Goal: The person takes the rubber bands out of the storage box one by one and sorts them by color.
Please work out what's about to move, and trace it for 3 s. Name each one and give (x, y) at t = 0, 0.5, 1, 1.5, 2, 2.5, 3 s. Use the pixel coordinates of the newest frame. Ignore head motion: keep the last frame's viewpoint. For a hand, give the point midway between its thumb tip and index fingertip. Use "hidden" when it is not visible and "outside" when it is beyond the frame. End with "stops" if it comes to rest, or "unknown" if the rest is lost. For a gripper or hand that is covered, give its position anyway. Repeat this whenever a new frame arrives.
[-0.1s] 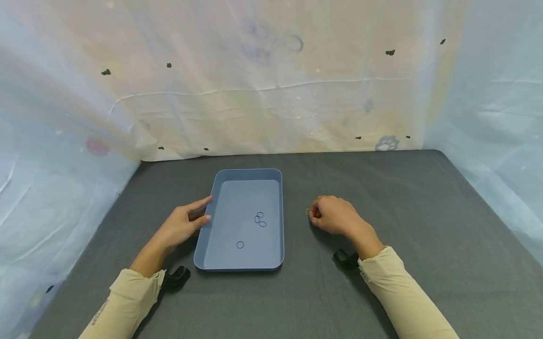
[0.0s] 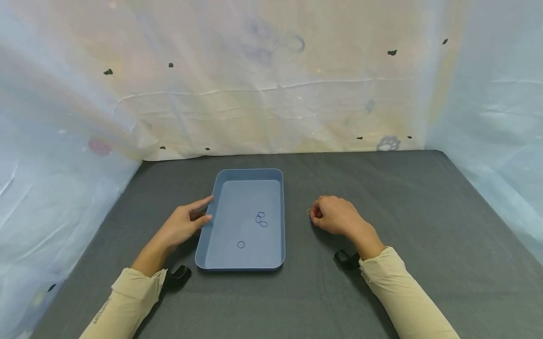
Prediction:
right hand: (311, 221) (311, 221) (311, 222) (310, 221) (308, 218) (285, 214) (266, 217)

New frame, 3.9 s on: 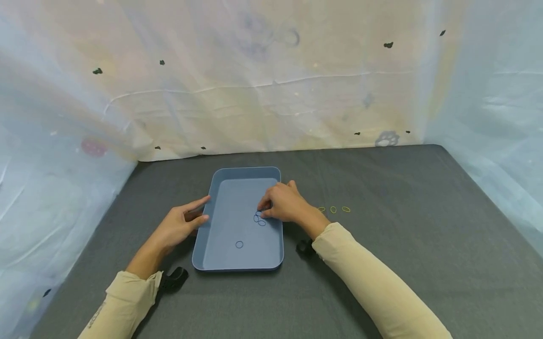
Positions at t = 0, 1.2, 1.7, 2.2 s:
blue rubber band: (259, 214) (262, 215) (266, 217) (283, 215)
right hand: (256, 215) (259, 214) (262, 215) (278, 212)

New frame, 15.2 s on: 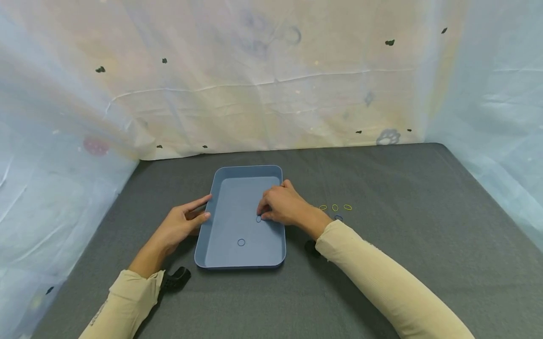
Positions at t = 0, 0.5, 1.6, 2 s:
blue rubber band: (259, 218) (259, 219) (267, 216) (287, 219)
right hand: (256, 217) (257, 220) (265, 216) (285, 216)

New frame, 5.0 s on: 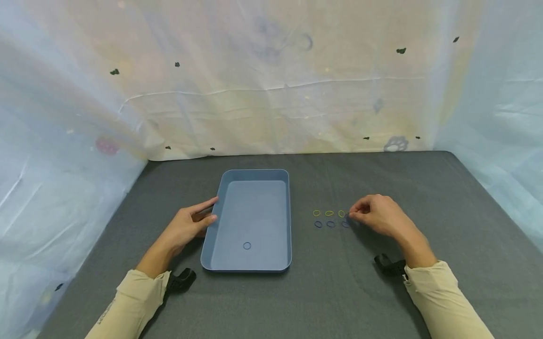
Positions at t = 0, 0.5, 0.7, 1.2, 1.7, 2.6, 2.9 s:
right hand: (348, 216) (354, 221) (355, 224) (357, 224) (356, 222) (301, 215) (278, 223)

